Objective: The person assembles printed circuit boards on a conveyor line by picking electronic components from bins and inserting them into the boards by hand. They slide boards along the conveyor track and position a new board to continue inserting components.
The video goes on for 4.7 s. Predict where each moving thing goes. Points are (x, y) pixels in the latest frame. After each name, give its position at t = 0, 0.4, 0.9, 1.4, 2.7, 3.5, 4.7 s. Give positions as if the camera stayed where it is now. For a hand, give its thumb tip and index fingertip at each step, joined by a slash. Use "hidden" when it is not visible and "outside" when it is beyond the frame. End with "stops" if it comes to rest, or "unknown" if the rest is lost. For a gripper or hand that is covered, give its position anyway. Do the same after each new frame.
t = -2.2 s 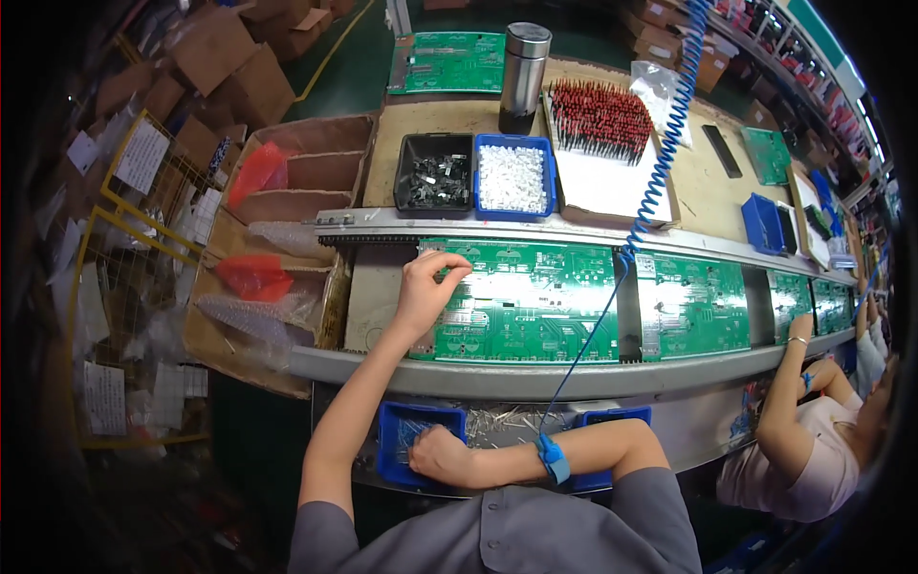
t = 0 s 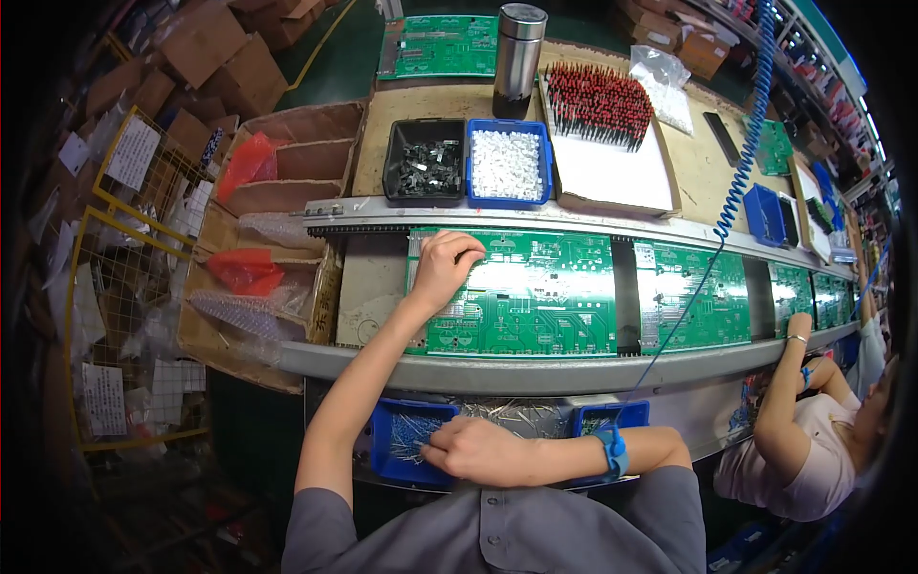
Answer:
right hand: (447, 463)/(440, 453) (498, 373)/(483, 365) (488, 316)/(484, 308) (490, 313)/(487, 306) (506, 339)/(501, 326) (597, 447)/(600, 444) (602, 447)/(605, 445)

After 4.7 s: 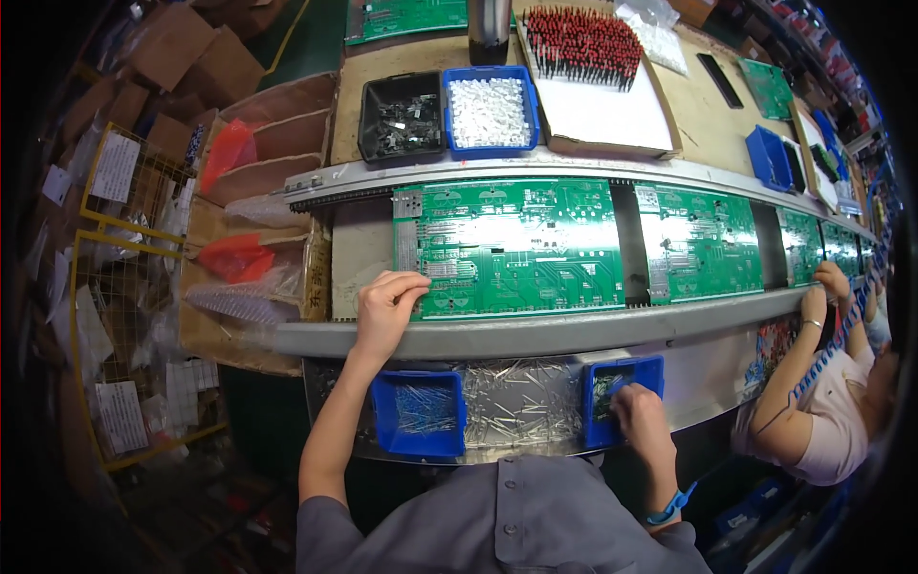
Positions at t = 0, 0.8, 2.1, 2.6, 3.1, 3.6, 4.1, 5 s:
left hand: (419, 288)/(424, 280) (415, 288)/(420, 275) (419, 236)/(422, 228) (420, 224)/(420, 216) (417, 228)/(419, 220) (416, 232)/(420, 223) (419, 231)/(423, 222) (442, 237)/(443, 228)
right hand: (616, 405)/(620, 403) (617, 399)/(622, 395) (520, 284)/(510, 265) (520, 283)/(514, 273) (527, 284)/(523, 276) (533, 285)/(529, 277) (535, 282)/(529, 273) (545, 248)/(542, 242)

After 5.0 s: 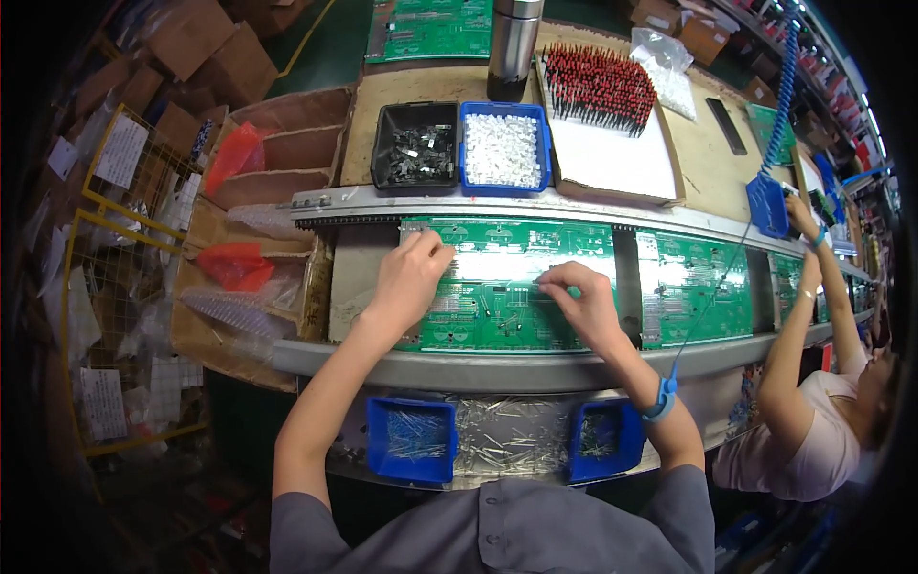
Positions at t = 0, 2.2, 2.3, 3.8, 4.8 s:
left hand: (444, 269)/(446, 261) (465, 256)/(466, 250) (466, 254)/(467, 249) (468, 260)/(468, 255) (467, 258)/(468, 257)
right hand: (544, 288)/(542, 282) (531, 326)/(519, 318) (531, 333)/(519, 326) (527, 330)/(531, 329) (533, 330)/(527, 323)

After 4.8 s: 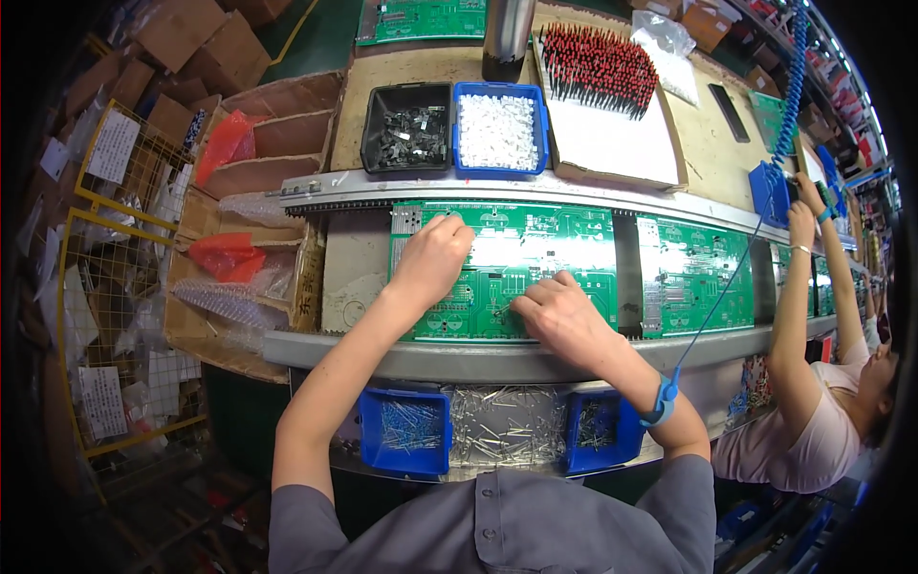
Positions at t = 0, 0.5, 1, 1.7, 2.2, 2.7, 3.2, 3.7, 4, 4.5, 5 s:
left hand: (462, 244)/(464, 243) (468, 240)/(469, 240) (503, 311)/(494, 306) (500, 312)/(492, 306) (439, 297)/(441, 289) (425, 297)/(426, 292) (418, 298)/(423, 287) (412, 307)/(412, 300) (407, 299)/(409, 292) stops
right hand: (531, 318)/(525, 310) (538, 301)/(529, 295) (514, 242)/(510, 237) (496, 234)/(488, 228) (495, 232)/(486, 228) (496, 232)/(487, 228) (496, 234)/(487, 229) (484, 240)/(478, 234) (500, 274)/(497, 265) (523, 331)/(519, 325) (531, 329)/(523, 326)

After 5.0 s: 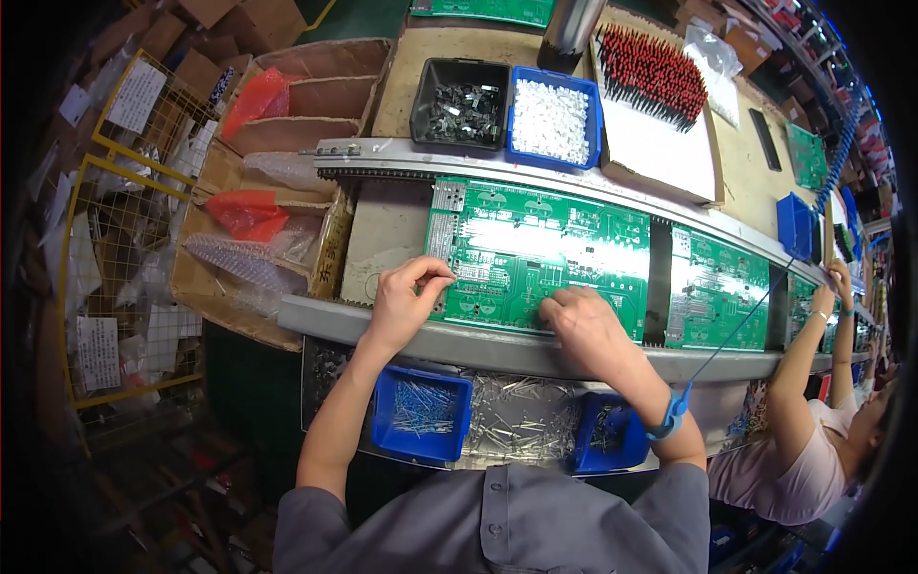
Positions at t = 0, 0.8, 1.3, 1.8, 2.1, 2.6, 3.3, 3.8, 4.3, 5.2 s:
right hand: (559, 323)/(551, 319) (557, 328)/(549, 318) (559, 326)/(547, 316) (558, 326)/(548, 316) (559, 326)/(547, 317) (562, 311)/(545, 301) (533, 282)/(523, 278) (528, 281)/(519, 276) (525, 284)/(516, 279) (521, 292)/(508, 287)

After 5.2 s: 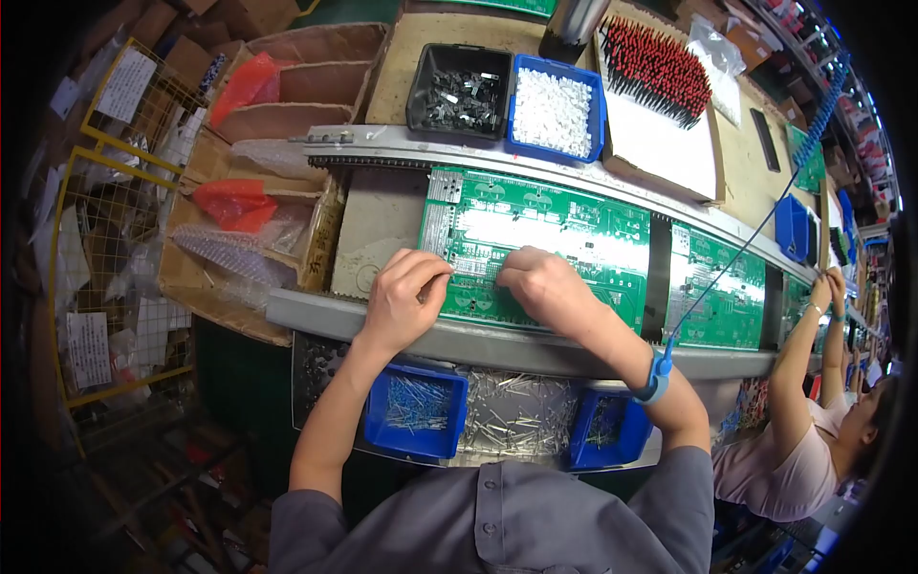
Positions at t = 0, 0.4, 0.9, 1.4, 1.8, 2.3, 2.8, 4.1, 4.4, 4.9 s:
small black and silver component: hidden hidden hidden (520, 205) (565, 280) (560, 293) stops
small black component: hidden hidden hidden hidden hidden (583, 248) (574, 198) (575, 202) stops
left hand: (441, 276)/(445, 269) (437, 272)/(440, 267) (445, 273)/(447, 270) (443, 271)/(447, 267) (450, 265)/(455, 259) (538, 283)/(525, 273) (535, 282)/(525, 274) (530, 231)/(531, 224) (535, 226)/(537, 217) (541, 210)/(544, 202)
right hand: (517, 286)/(504, 281) (498, 162)/(493, 157) (463, 109)/(465, 115) (528, 197)/(521, 186) (569, 277)/(569, 267) (589, 251)/(585, 242) (579, 203)/(577, 195) stops

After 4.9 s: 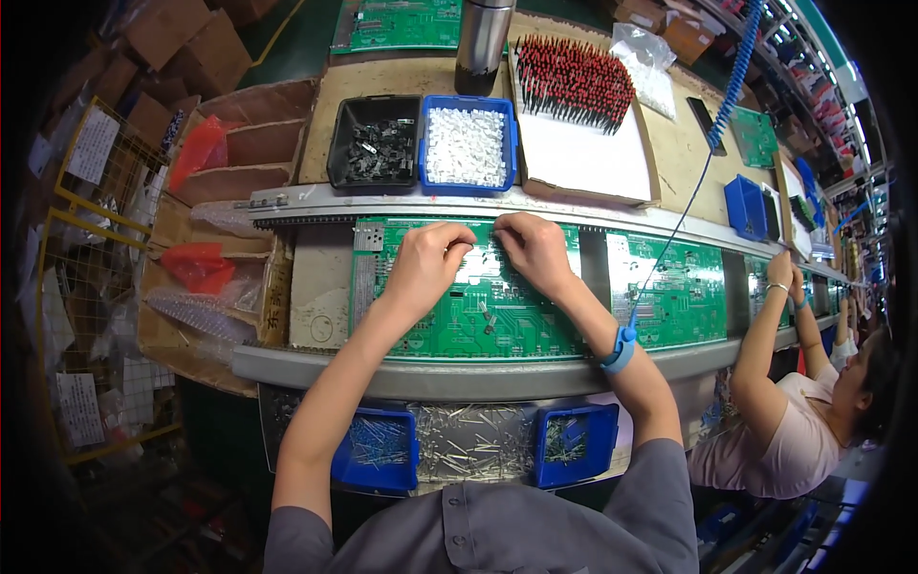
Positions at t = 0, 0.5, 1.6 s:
left hand: (465, 245)/(468, 236) (485, 232)/(486, 225) (486, 233)/(487, 227)
right hand: (501, 230)/(499, 225) (507, 253)/(504, 245) (504, 342)/(503, 336)

